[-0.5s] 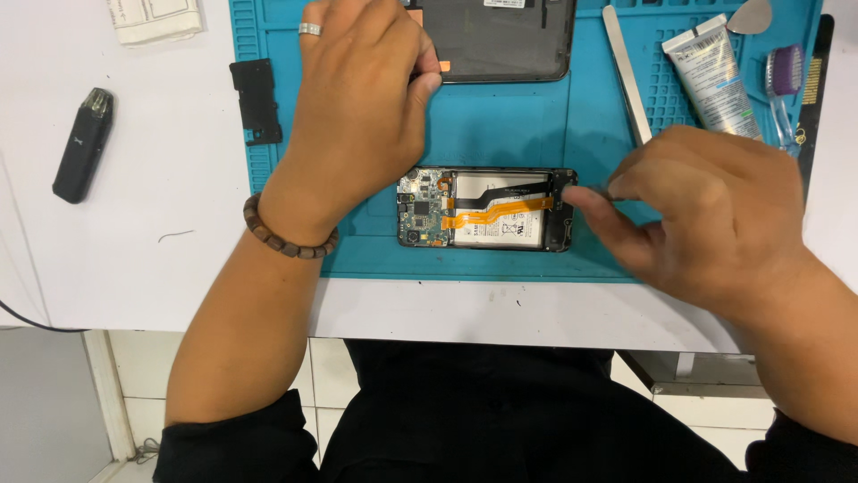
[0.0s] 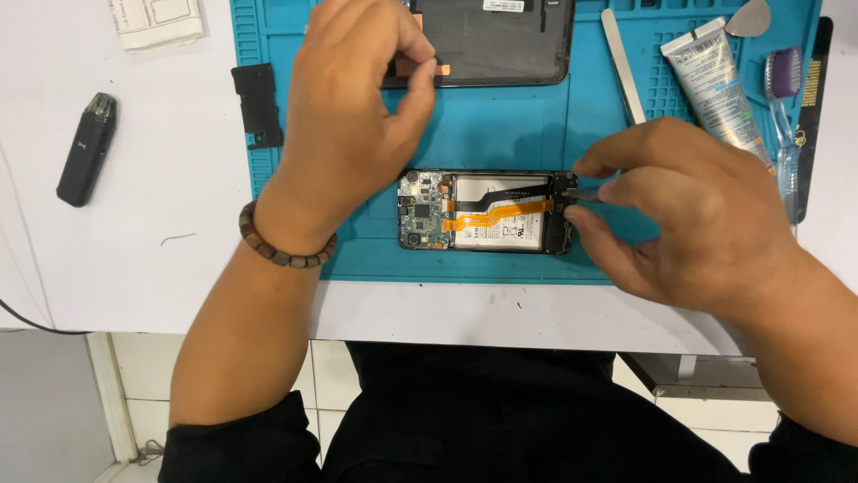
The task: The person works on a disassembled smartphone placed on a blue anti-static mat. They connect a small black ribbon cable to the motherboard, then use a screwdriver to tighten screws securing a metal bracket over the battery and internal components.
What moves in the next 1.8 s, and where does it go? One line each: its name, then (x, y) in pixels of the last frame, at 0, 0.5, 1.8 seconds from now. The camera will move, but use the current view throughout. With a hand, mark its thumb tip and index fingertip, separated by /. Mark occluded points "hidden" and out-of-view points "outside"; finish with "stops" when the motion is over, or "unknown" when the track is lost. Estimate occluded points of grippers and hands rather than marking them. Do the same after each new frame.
silver precision screwdriver: (593, 195) (575, 196) (716, 167)
left hand: (421, 56)/(420, 73) (421, 55)/(437, 49) (533, 174)/(535, 117)
right hand: (574, 208)/(618, 190) (580, 192)/(590, 194) (664, 180)/(795, 136)

